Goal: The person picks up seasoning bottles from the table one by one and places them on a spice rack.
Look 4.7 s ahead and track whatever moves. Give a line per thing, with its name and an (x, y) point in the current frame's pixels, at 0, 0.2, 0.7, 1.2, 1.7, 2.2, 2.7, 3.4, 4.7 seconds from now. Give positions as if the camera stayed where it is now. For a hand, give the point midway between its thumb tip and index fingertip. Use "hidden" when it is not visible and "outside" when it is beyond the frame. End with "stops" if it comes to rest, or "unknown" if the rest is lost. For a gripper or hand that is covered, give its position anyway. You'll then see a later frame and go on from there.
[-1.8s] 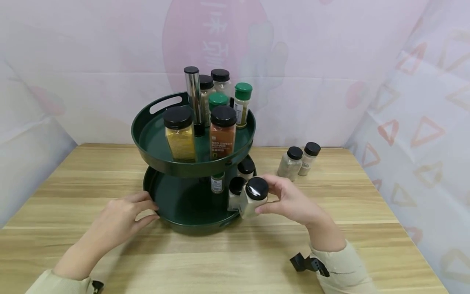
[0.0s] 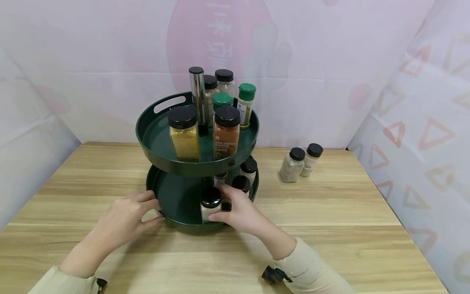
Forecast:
square black-capped jar of pale powder: (211, 205) (213, 204) (220, 203) stops
right hand: (202, 200) (204, 201) (211, 200) (212, 202) (211, 200) (217, 195) (230, 187) (270, 161) (314, 151)

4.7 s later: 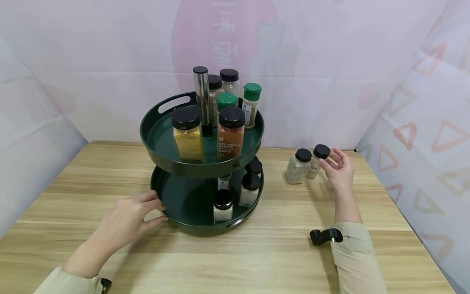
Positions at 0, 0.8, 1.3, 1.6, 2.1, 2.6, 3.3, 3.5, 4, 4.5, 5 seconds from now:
round black-capped labelled shaker: (317, 161) (318, 162) (320, 165) (320, 166) (324, 167) (329, 162) (334, 154) (331, 155) (317, 157) (305, 164) (293, 170)
left hand: (160, 215) (160, 215) (161, 215) (161, 216) (160, 216) (160, 216) (160, 216) (160, 216) (160, 216) (162, 219) (167, 222)
right hand: (320, 153) (308, 159) (308, 161) (309, 162) (314, 162) (317, 156) (321, 148) (318, 147) (304, 151) (292, 157) (281, 165)

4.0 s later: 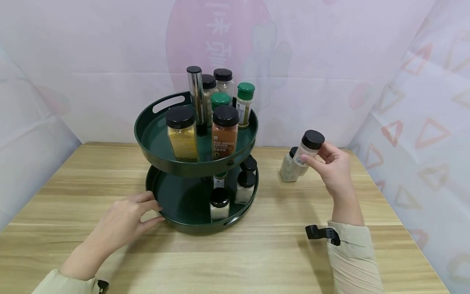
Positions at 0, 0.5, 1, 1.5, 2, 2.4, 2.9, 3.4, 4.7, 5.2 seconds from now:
round black-capped labelled shaker: (306, 153) (293, 158) (282, 164) (282, 164) (275, 167) (271, 170) (263, 173) (255, 178) (225, 197) (222, 197)
left hand: (156, 216) (159, 218) (164, 221) (173, 225) (182, 228) (190, 228) (166, 219) (151, 210) (155, 215) (155, 215)
right hand: (297, 148) (285, 154) (275, 162) (274, 163) (268, 167) (263, 169) (256, 173) (247, 179) (218, 194) (213, 194)

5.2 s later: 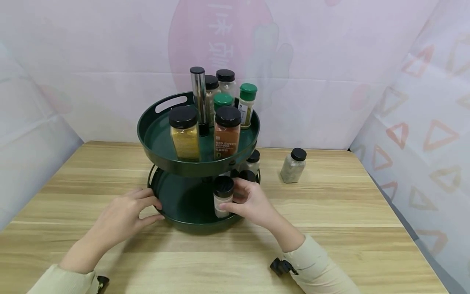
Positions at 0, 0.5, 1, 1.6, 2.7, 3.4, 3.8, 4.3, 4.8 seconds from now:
right hand: (214, 194) (215, 195) (218, 197) (225, 197) (291, 152) (294, 154) (287, 161) (286, 163) (284, 163)

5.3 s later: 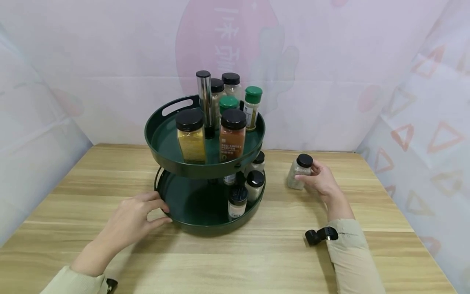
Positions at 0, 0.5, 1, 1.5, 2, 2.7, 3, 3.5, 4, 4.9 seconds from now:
square black-capped jar of grey-green seasoning: (300, 172) (298, 175) (298, 176) (294, 179) (281, 192) (259, 213) (245, 220) (217, 222) (198, 210) (200, 204)
right hand: (291, 167) (290, 170) (289, 172) (285, 179) (273, 193) (251, 213) (238, 219) (210, 221) (189, 205) (191, 203)

